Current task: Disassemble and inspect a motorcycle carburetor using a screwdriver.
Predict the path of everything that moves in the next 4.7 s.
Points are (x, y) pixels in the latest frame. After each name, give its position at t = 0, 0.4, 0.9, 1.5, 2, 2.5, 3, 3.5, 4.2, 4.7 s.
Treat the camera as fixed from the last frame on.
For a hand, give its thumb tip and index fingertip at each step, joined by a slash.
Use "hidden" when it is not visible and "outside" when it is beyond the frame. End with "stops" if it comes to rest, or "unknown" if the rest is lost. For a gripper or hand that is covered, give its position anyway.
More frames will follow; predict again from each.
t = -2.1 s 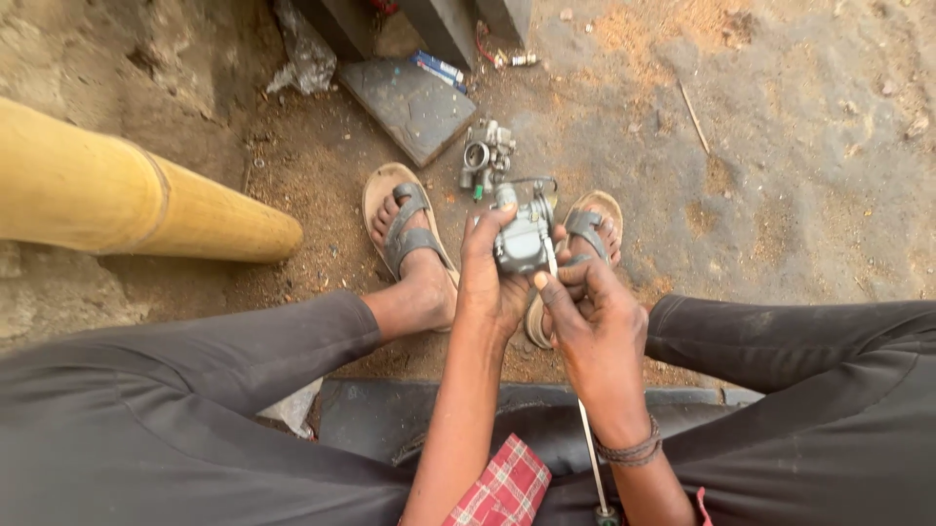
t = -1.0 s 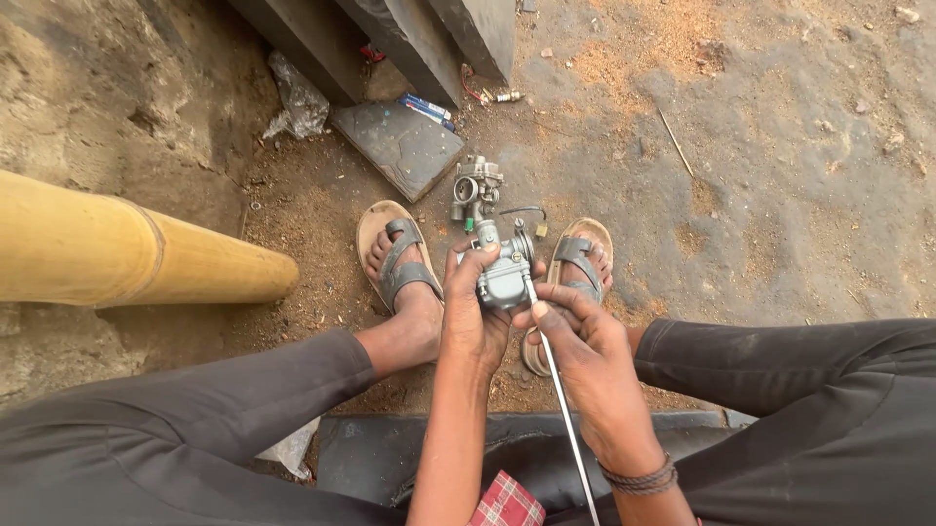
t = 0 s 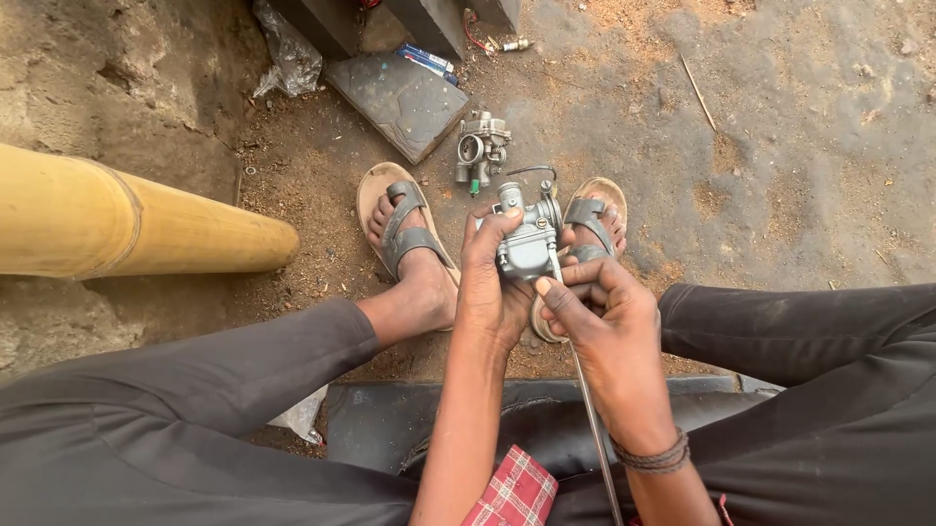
silver carburetor: (528, 238) (527, 231) (523, 233) (521, 227) (523, 226) (521, 219) stops
left hand: (513, 213)/(507, 204) (511, 207)/(514, 203) (503, 206)/(528, 203) (502, 203)/(501, 185) (509, 208)/(502, 183) (508, 200)/(501, 181) (509, 201)/(502, 180) (499, 198)/(533, 192) (504, 196)/(499, 174) (498, 184)/(524, 190)
right hand: (547, 284)/(552, 283) (548, 292)/(540, 297) (554, 274)/(532, 287) (553, 274)/(533, 288) (568, 269)/(544, 283) (558, 260)/(533, 271) (554, 263)/(539, 268) (553, 261)/(550, 262) stops

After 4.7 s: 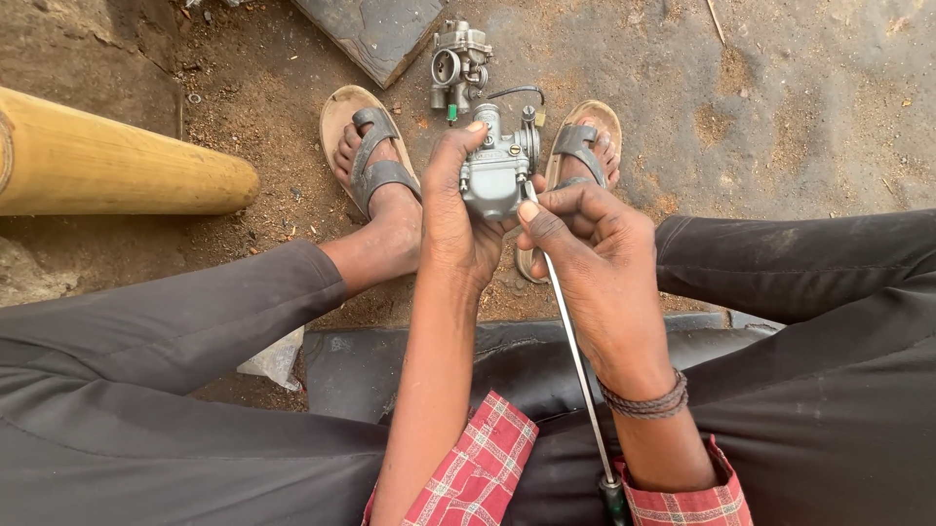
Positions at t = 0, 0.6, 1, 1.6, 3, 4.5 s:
silver carburetor: (496, 165) (507, 162) (503, 161) (501, 159) (471, 167) (460, 219)
long green-handled screwdriver: (582, 380) (587, 376) (585, 374) (584, 376) (464, 374) (464, 374)
left hand: (472, 127)/(503, 134) (490, 128)/(476, 117) (489, 132)/(472, 114) (483, 133)/(480, 114) (463, 191)/(452, 135) (440, 214)/(425, 200)
right hand: (529, 209)/(525, 211) (535, 209)/(536, 210) (549, 211)/(541, 199) (550, 199)/(532, 199) (515, 206)/(519, 212) (508, 233)/(499, 236)

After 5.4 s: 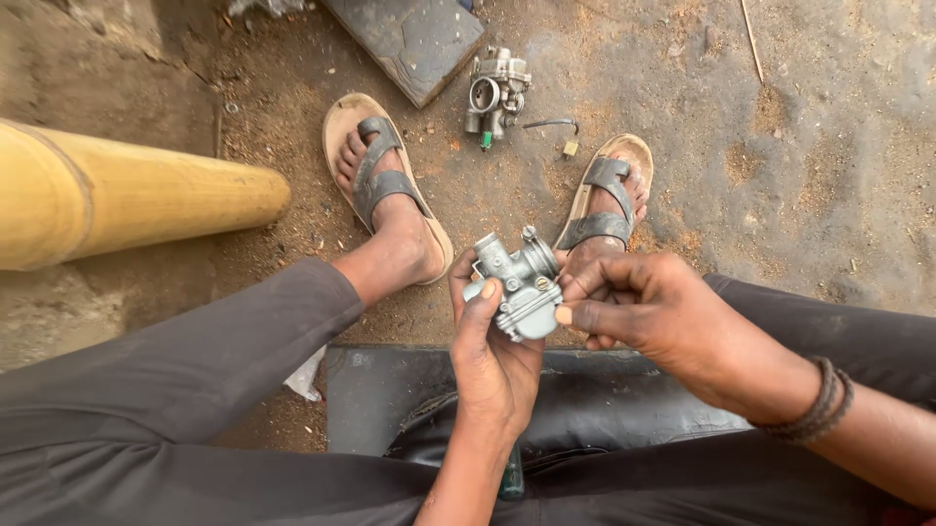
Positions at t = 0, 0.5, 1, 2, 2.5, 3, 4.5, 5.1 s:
silver carburetor: (519, 286) (496, 8) (481, 28) outside (474, 2) (465, 12) (479, 44) (480, 51)
left hand: (490, 285)/(481, 247) (495, 6)/outside (486, 22)/(453, 16) outside (481, 0)/(444, 1) (474, 8)/(435, 19) (487, 47)/(445, 71) (490, 51)/(446, 73)
right hand: (572, 308)/(564, 312) (599, 24)/(577, 29) (521, 6)/(518, 4) outside outside (500, 0)/(499, 1) (514, 43)/(507, 46) (513, 62)/(513, 61)

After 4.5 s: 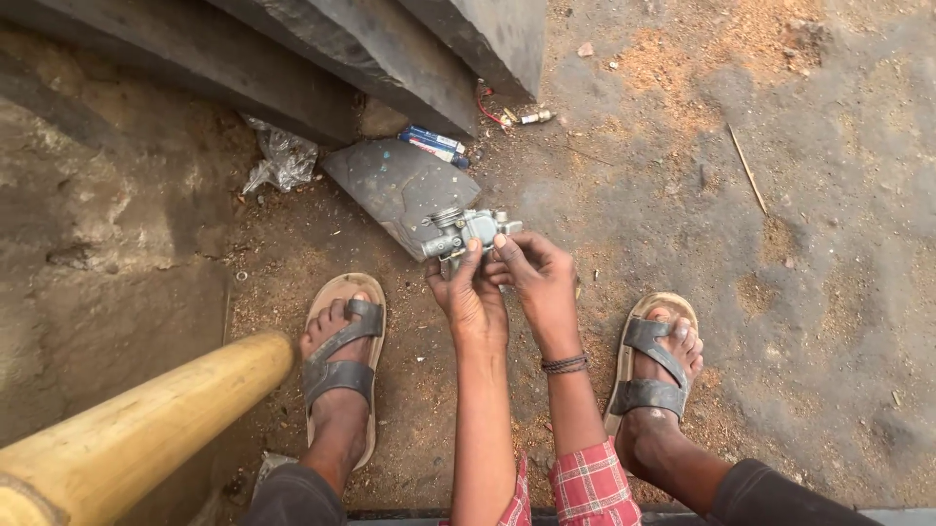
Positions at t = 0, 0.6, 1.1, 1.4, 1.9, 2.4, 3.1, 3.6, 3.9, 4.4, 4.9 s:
left hand: (474, 246)/(436, 244) (479, 247)/(437, 246) (474, 242)/(434, 254) (477, 242)/(432, 256) (471, 246)/(430, 260) (475, 248)/(430, 259) (475, 249)/(431, 261) (476, 250)/(431, 261) (475, 251)/(433, 263) (475, 251)/(432, 262) (460, 239)/(461, 240)
right hand: (503, 243)/(497, 241) (504, 251)/(504, 247) (493, 257)/(497, 238) (492, 264)/(493, 252) (488, 262)/(490, 249) (492, 267)/(495, 261) (496, 268)/(497, 254) (491, 268)/(493, 255) (494, 269)/(498, 264) (512, 269)/(511, 262) (613, 272)/(617, 265)

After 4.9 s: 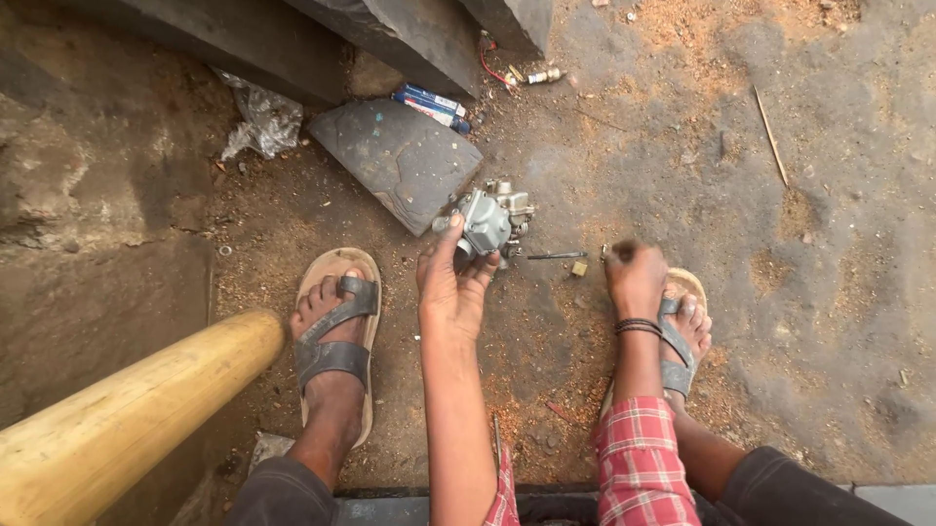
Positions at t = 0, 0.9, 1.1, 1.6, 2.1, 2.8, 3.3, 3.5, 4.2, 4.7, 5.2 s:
silver carburetor: (477, 224) (520, 209) (514, 207) (495, 227) stops
left hand: (455, 221)/(456, 221) (519, 205)/(492, 178) (553, 245)/(493, 161) (530, 247)/(468, 192) (532, 245)/(479, 194) (532, 248)/(490, 193) (534, 254)/(498, 198) stops
right hand: (613, 254)/(617, 248) (541, 226)/(556, 208) (543, 225)/(541, 212) (537, 226)/(534, 214) (535, 232)/(534, 217) (544, 231)/(541, 213) (542, 234)/(544, 224) stops

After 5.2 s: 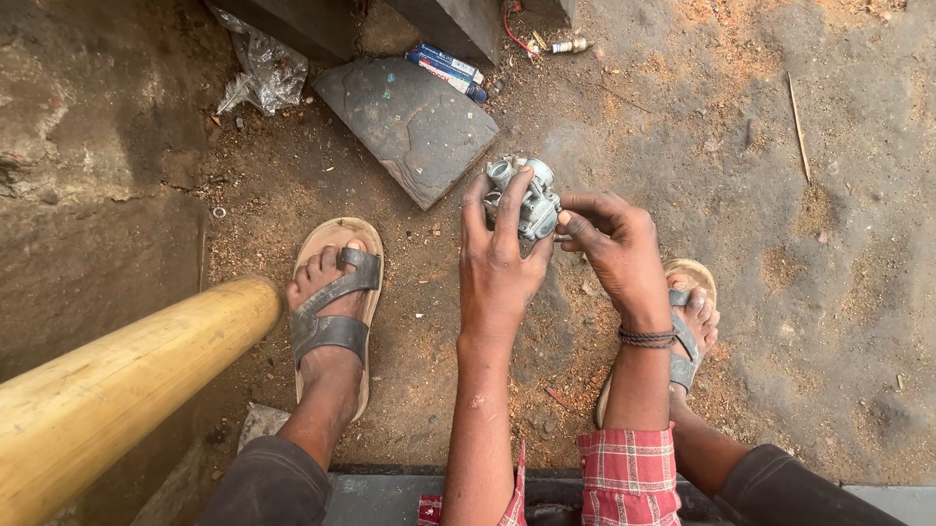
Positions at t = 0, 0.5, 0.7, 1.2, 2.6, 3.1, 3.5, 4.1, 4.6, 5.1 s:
silver carburetor: (524, 199) (522, 197) (520, 197) (504, 201) (371, 254) (406, 318) (417, 442) (491, 407) (499, 477) (504, 449)
small metal screw: hidden hidden hidden (619, 239) (596, 277) (596, 277) hidden hidden hidden hidden
left hand: (554, 236)/(527, 173) (554, 238)/(526, 175) (550, 239)/(525, 175) (544, 227)/(488, 171) (352, 276)/(319, 237) (345, 338)/(330, 256) (329, 510)/(316, 335) (422, 428)/(405, 327) (420, 498)/(411, 384) (424, 459)/(424, 359)
right hand: (563, 218)/(559, 201) (562, 215)/(555, 200) (560, 216)/(554, 205) (623, 225)/(622, 220) (491, 394)/(501, 375) outside outside outside outside outside

